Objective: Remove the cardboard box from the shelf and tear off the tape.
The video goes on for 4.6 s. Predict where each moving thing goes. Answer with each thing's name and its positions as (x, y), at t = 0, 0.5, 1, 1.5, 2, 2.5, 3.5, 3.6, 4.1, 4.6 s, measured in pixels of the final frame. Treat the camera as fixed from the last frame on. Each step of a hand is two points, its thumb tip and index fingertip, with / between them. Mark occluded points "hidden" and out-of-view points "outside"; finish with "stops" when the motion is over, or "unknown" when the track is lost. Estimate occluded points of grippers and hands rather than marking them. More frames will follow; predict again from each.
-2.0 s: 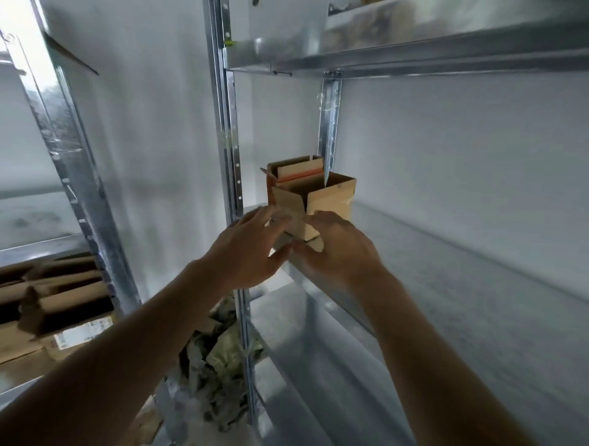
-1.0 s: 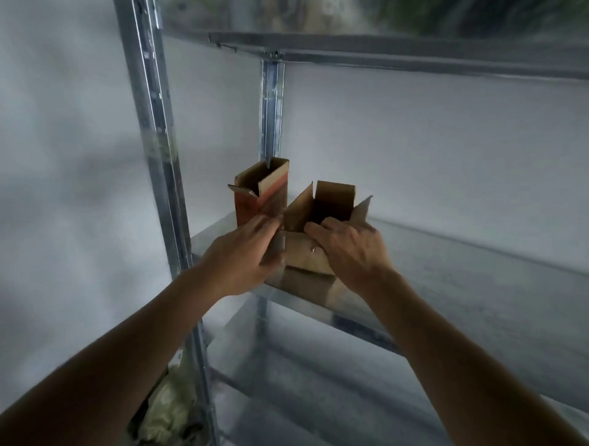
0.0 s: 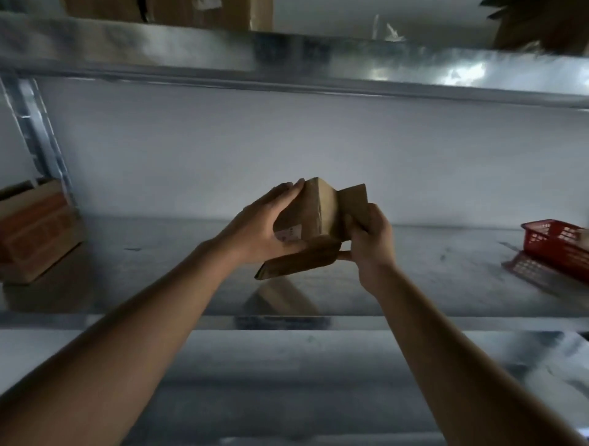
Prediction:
small brown cardboard box: (311, 225) (382, 281) (388, 272) (396, 263) (402, 260) (407, 260) (404, 258) (407, 258) (416, 260) (403, 256)
left hand: (313, 244)/(302, 178) (426, 266)/(416, 234) (423, 267)/(419, 244) (402, 246)/(419, 243) (420, 247)/(418, 239) (437, 266)/(419, 236) (441, 260)/(418, 231) (441, 265)/(420, 231) (438, 285)/(431, 238) (443, 273)/(424, 232)
right hand: (351, 222)/(348, 208) (434, 276)/(429, 272) (435, 249)/(427, 239) (436, 244)/(429, 247) (443, 262)/(445, 258) (454, 259)/(456, 263) (465, 256)/(461, 257) (469, 257)/(465, 258) (476, 259)/(460, 254) (474, 273)/(469, 274)

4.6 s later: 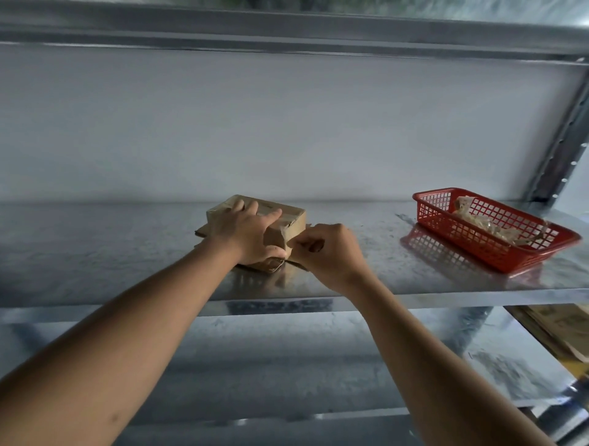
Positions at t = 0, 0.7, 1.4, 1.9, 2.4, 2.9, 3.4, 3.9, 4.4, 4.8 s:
left hand: (287, 250)/(280, 205) (284, 243)/(279, 208) (284, 241)/(280, 208) (284, 241)/(280, 210) (283, 241)/(281, 208) (285, 239)/(279, 205) (286, 240)/(280, 206) (286, 240)/(280, 206) (288, 238)/(279, 205) (294, 238)/(285, 208)
right hand: (298, 248)/(292, 250) (295, 221)/(296, 189) (302, 211)/(295, 210) (282, 209)/(295, 215) (283, 232)/(276, 213) (302, 212)/(292, 200) (296, 217)/(306, 191) (299, 228)/(295, 221) (291, 225)/(293, 217) (309, 208)/(312, 197)

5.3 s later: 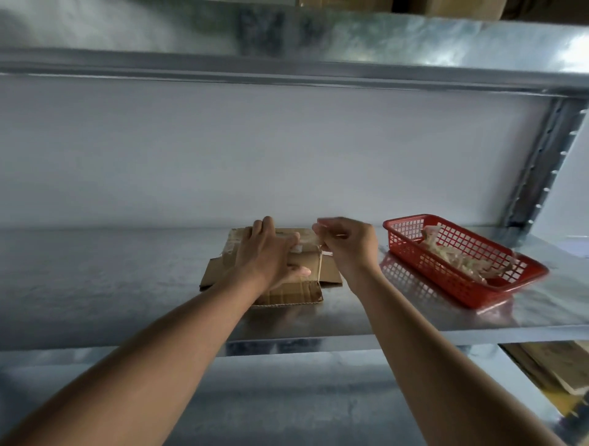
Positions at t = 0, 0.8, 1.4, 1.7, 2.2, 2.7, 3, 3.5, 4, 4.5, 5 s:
small brown cardboard box: (273, 265) (334, 269) (348, 269) (346, 270) (341, 284) (314, 280) stops
strip of clear tape: hidden hidden hidden hidden hidden hidden hidden (335, 272) (336, 276) (347, 272) (338, 274)
left hand: (310, 269)/(297, 244) (383, 279)/(361, 252) (395, 276)/(370, 245) (393, 276)/(367, 246) (370, 257)/(359, 253) (317, 253)/(312, 251) (314, 253)/(308, 246) (310, 253)/(302, 260) (331, 255)/(335, 244) stops
right hand: (313, 225)/(316, 225) (447, 234)/(450, 237) (461, 247)/(453, 256) (464, 229)/(459, 228) (377, 260)/(369, 254) (341, 252)/(336, 247) (334, 290)/(330, 267) (355, 276)/(354, 263) (359, 282)/(355, 277) (371, 264)/(363, 265) (354, 274)/(346, 274)

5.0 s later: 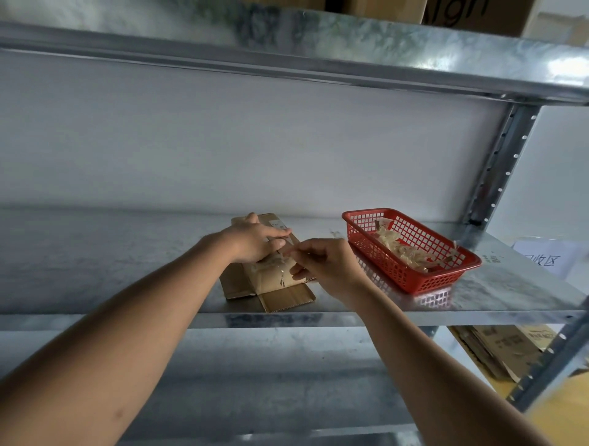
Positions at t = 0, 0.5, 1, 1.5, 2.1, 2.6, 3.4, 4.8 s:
strip of clear tape: (283, 255) (292, 243) (274, 261) hidden hidden hidden hidden (289, 246)
right hand: (298, 255)/(291, 255) (300, 238)/(298, 236) (279, 275)/(271, 256) (270, 265)/(267, 261) (272, 279)/(261, 269) (262, 269)/(260, 265) (262, 270)/(263, 270) (284, 247)/(292, 242)

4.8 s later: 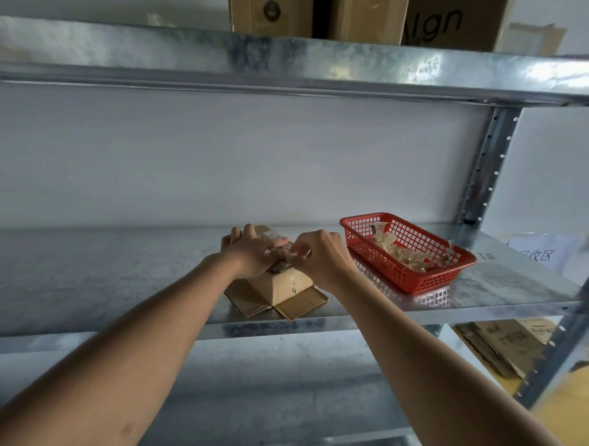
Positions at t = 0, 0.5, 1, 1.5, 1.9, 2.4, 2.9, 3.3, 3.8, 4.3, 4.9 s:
small brown cardboard box: (275, 274) (295, 272) (334, 277) (336, 276) (337, 275) (337, 275) (324, 279) (298, 282) (297, 280) (296, 281) (291, 282)
strip of clear tape: (290, 254) (374, 223) hidden hidden hidden hidden hidden hidden hidden hidden hidden
left hand: (284, 245)/(288, 239) (303, 249)/(308, 240) (342, 253)/(348, 246) (347, 253)/(350, 245) (347, 254)/(349, 246) (346, 253)/(351, 245) (329, 254)/(318, 251) (318, 255)/(313, 245) (322, 251)/(322, 240) (330, 265)/(320, 243) (326, 268)/(319, 241)
right hand: (285, 255)/(292, 250) (375, 216)/(370, 221) (413, 256)/(413, 241) (405, 255)/(398, 247) (415, 253)/(401, 244) (403, 239)/(393, 220) (347, 275)/(340, 259) (340, 262)/(339, 254) (339, 260)/(338, 259) (339, 256)/(334, 254) (333, 257)/(334, 252)

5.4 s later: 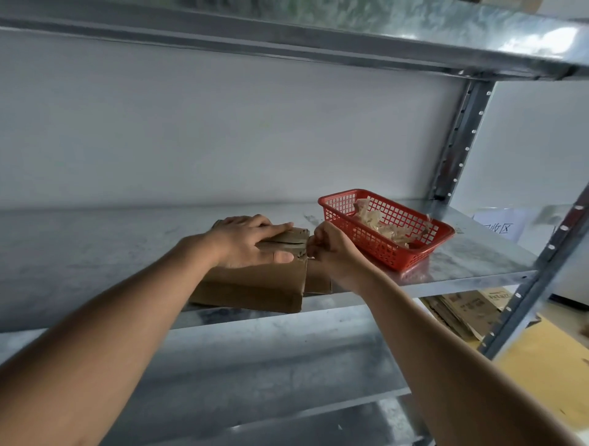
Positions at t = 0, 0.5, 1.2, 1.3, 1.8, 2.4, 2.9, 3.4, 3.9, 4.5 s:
small brown cardboard box: (260, 265) (263, 268) (264, 268) (265, 267) (268, 268) (266, 265) (265, 266) (260, 266) (272, 280) (273, 279)
left hand: (292, 250)/(292, 222) (299, 253)/(297, 223) (301, 249)/(290, 218) (303, 248)/(289, 217) (318, 239)/(289, 223) (306, 237)/(291, 227) (315, 238)/(294, 229) (276, 234)/(277, 224) (277, 231)/(272, 233) (256, 232)/(272, 237)
right hand: (313, 258)/(314, 245) (309, 252)/(306, 251) (311, 224)/(311, 228) (308, 226)/(309, 229) (313, 222)/(315, 223) (308, 227)/(313, 227) (301, 219)/(304, 223) (304, 217)/(306, 203) (301, 227)/(292, 222) (312, 226)/(297, 214)

